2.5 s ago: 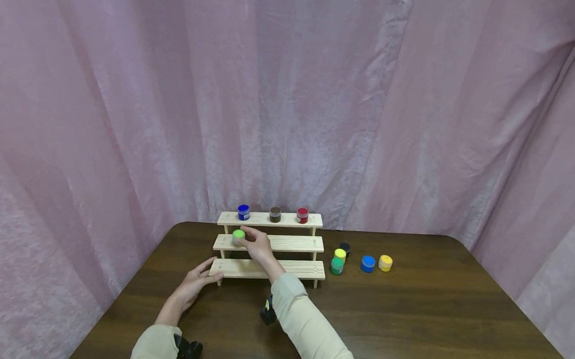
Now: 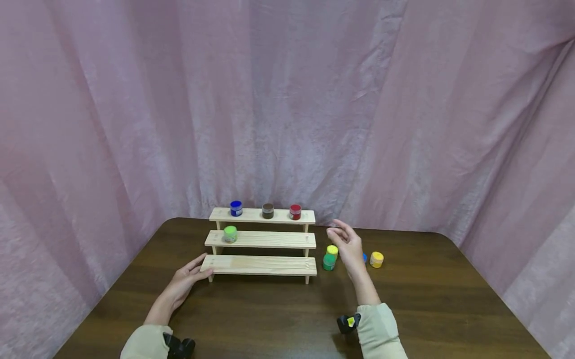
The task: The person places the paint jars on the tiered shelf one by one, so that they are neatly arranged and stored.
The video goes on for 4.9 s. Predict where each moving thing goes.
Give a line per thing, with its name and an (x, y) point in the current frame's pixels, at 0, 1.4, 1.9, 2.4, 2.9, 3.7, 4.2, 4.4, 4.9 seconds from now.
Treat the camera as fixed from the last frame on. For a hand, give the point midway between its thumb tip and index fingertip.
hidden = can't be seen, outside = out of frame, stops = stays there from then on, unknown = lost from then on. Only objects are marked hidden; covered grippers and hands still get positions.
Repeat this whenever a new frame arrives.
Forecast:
orange-yellow paint jar: (376, 259) (376, 259) (375, 258) (376, 258) (375, 259) (377, 256) (377, 251) (373, 247) (353, 235)
right hand: (327, 224) (381, 243) (372, 251) (373, 252) (372, 254) (376, 251) (376, 246) (371, 242) (351, 230)

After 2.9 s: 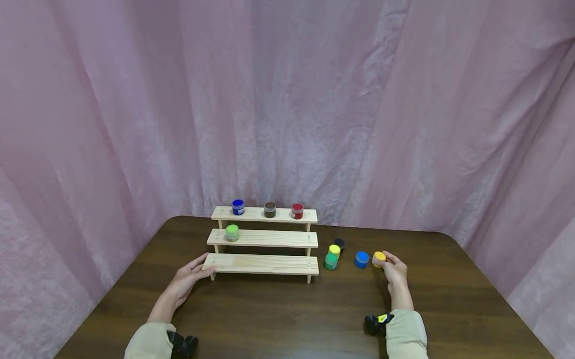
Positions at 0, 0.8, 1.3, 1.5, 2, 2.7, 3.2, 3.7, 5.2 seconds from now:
orange-yellow paint jar: (378, 259) (381, 256) (381, 252) (376, 247) (356, 235) (304, 232) (284, 231) (272, 233) (267, 235)
right hand: (376, 254) (379, 251) (379, 246) (374, 242) (354, 230) (299, 227) (280, 226) (268, 228) (282, 228)

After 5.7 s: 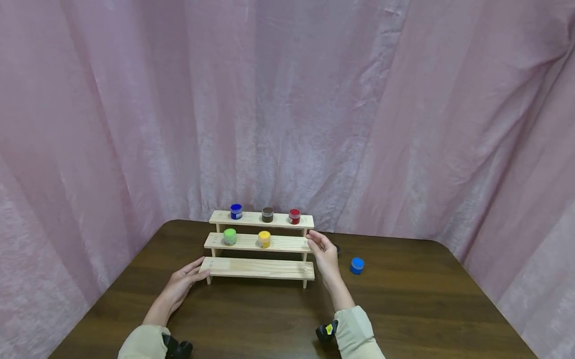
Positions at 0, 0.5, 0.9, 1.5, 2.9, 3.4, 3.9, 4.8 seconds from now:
right hand: (306, 235) (325, 236) (342, 239) (366, 245) (355, 258) (354, 260) (354, 259) (359, 254)

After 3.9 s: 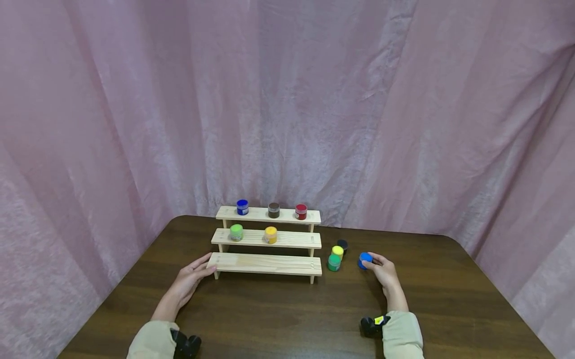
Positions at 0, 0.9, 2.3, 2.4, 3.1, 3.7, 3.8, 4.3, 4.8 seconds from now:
light blue paint jar: (366, 260) (369, 256) (309, 234) (307, 234) (300, 237) stops
right hand: (362, 255) (367, 250) (306, 229) (305, 230) (297, 233) (311, 235) (315, 235) (338, 236) (347, 240)

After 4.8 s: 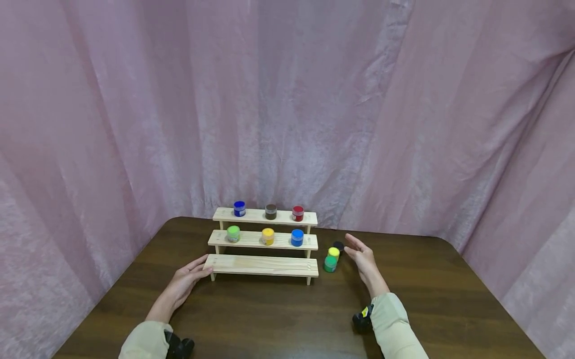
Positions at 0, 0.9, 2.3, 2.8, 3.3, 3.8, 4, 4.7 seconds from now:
black paint jar: (338, 247) (339, 247) (342, 246) (337, 239) (326, 230) (307, 226) (297, 231) (258, 251)
right hand: (343, 241) (338, 244) (341, 243) (336, 236) (324, 228) (307, 224) (296, 228) (258, 247)

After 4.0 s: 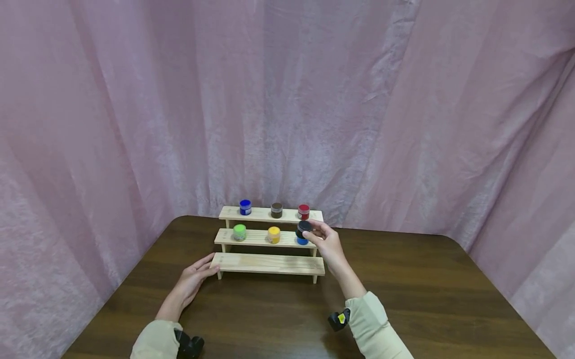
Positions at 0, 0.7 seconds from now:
black paint jar: (304, 229) (265, 249)
right hand: (302, 226) (264, 246)

